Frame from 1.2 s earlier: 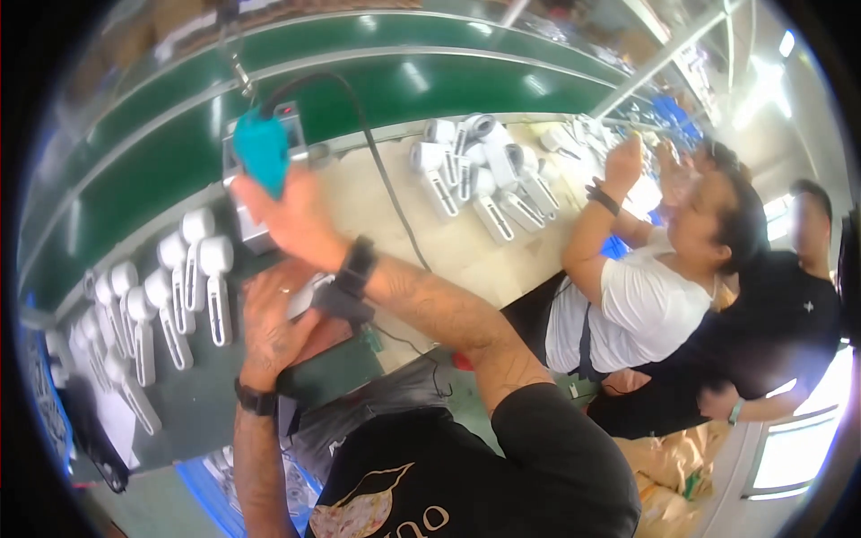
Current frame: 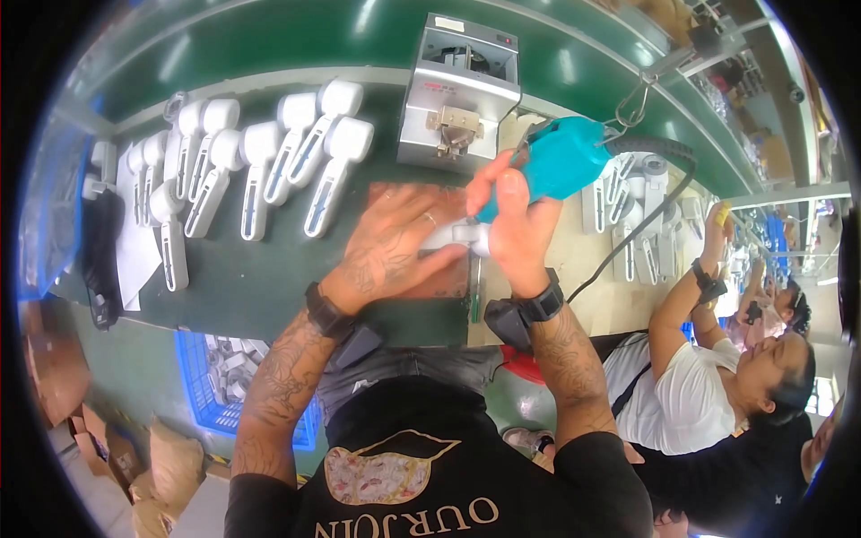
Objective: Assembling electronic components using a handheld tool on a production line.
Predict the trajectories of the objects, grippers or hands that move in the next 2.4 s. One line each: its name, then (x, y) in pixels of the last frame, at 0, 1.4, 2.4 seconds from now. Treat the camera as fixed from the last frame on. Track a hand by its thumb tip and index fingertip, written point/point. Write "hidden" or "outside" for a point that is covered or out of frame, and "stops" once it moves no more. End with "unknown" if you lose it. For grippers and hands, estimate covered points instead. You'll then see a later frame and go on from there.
teal electric screwdriver: (552, 163) (576, 196) (506, 185)
left hand: (457, 251)/(453, 215) (447, 242)/(456, 213) (435, 238)/(442, 210)
right hand: (503, 169)/(486, 165) (538, 193)/(507, 176) (478, 215)/(487, 175)

